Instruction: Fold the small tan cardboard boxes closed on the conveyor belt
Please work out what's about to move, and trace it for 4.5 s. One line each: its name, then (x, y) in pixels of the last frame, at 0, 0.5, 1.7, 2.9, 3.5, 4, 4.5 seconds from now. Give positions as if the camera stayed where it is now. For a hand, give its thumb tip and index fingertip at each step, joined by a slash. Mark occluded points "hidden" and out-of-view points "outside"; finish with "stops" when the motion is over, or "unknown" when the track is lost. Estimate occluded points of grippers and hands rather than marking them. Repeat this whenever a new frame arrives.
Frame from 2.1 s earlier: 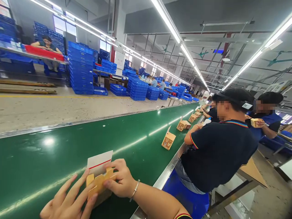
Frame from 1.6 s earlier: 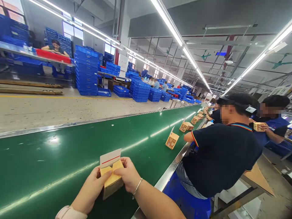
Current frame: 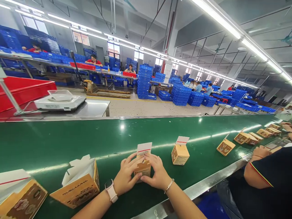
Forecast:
small tan cardboard box: (143, 165) (154, 163) (194, 155) stops
small tan cardboard box: (80, 184) (80, 184) (80, 184) (165, 170) (175, 174) (187, 167) (187, 167)
small tan cardboard box: (19, 198) (19, 198) (19, 198) (19, 198) (19, 198) (19, 198) (152, 165)
left hand: (139, 171)/(144, 159) (150, 164)/(154, 164) (118, 186)/(110, 172) (158, 169)/(160, 173) (169, 168)/(166, 161) (138, 183)/(132, 168) (145, 170)/(148, 160)
right hand: (140, 179)/(142, 158) (160, 161)/(158, 163) (148, 181)/(151, 162) (159, 178)/(158, 168) (176, 167)/(176, 160) (147, 175)/(152, 153) (148, 171)/(148, 165)

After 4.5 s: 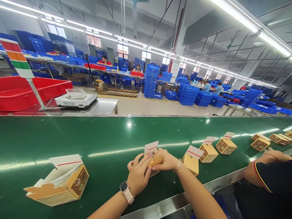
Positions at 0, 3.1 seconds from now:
small tan cardboard box: (154, 161) (231, 151)
small tan cardboard box: (63, 183) (147, 174)
right hand: (151, 168)/(151, 161) (143, 174)/(147, 161)

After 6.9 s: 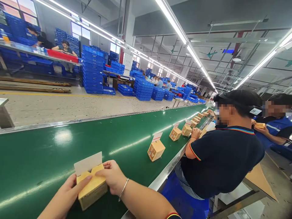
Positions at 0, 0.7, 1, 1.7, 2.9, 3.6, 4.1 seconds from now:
small tan cardboard box: (92, 186) (108, 172) (111, 168) (157, 137) stops
small tan cardboard box: hidden outside outside outside (78, 183) (90, 183) (102, 172)
left hand: (93, 174)/(87, 172) (106, 164)/(105, 162) (111, 161)/(110, 159) unknown
right hand: (92, 180)/(101, 167) (118, 158)/(120, 154) (113, 175)/(114, 160) (87, 203)/(92, 173) (80, 202)/(78, 185) (91, 194)/(92, 181) (105, 170)/(112, 165)

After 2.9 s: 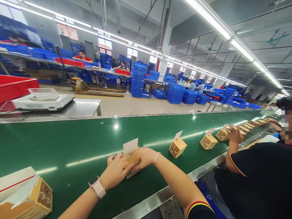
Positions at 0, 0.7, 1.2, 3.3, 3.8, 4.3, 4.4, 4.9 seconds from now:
small tan cardboard box: (132, 161) (139, 163) (148, 157) (181, 142) stops
small tan cardboard box: (26, 198) (26, 198) (26, 198) (26, 198) (138, 161) (146, 159) (148, 157) (156, 156)
left hand: (132, 164)/(132, 169) (138, 167)/(136, 169) (145, 161)/(142, 157) (97, 194)/(97, 181) (129, 169)/(134, 159) (145, 163)/(146, 155) (147, 163)/(147, 153) (157, 167)/(156, 156)
right hand: (131, 175)/(130, 163) (136, 173)/(138, 164) (146, 158)/(150, 156) (153, 166)/(156, 152) (133, 175)/(135, 169) (150, 160)/(148, 165) (154, 160)/(151, 166) (163, 155)/(161, 161)

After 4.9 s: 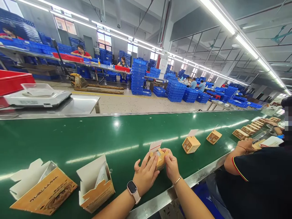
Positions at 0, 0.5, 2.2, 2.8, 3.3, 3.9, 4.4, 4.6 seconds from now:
small tan cardboard box: (158, 158) (161, 158) (204, 154) stops
small tan cardboard box: (96, 186) (96, 186) (160, 184) (169, 183) (166, 170) (185, 163) stops
small tan cardboard box: (45, 190) (45, 190) (45, 190) (45, 190) (45, 190) (148, 160) (144, 176) (150, 173)
right hand: (165, 156)/(162, 161) (165, 152)/(169, 149) (149, 184)/(148, 176) (149, 166)/(155, 159) (156, 161)/(159, 158) (161, 190)/(162, 181) (146, 189)/(145, 168) (147, 189)/(146, 173)

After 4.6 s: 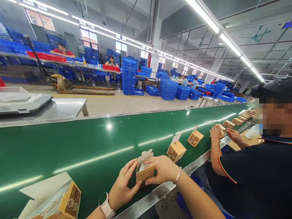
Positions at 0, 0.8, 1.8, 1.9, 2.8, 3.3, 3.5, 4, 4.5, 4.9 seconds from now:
small tan cardboard box: (146, 168) (160, 164) (170, 164) (170, 163) (170, 153) (175, 151) (196, 146) stops
small tan cardboard box: (56, 200) (56, 200) (56, 200) (56, 200) (56, 200) (56, 200) (56, 200) (158, 159) (166, 158) (170, 156)
left hand: (137, 178)/(138, 162) (154, 168)/(156, 163) (173, 184)/(171, 173) (170, 177)/(169, 163) (163, 151)/(159, 149) (171, 154)/(166, 150) (168, 178)/(167, 172) (151, 168)/(152, 156) (158, 165)/(161, 154) (160, 156)/(164, 154)
right hand: (144, 185)/(143, 170) (158, 167)/(156, 167) unknown

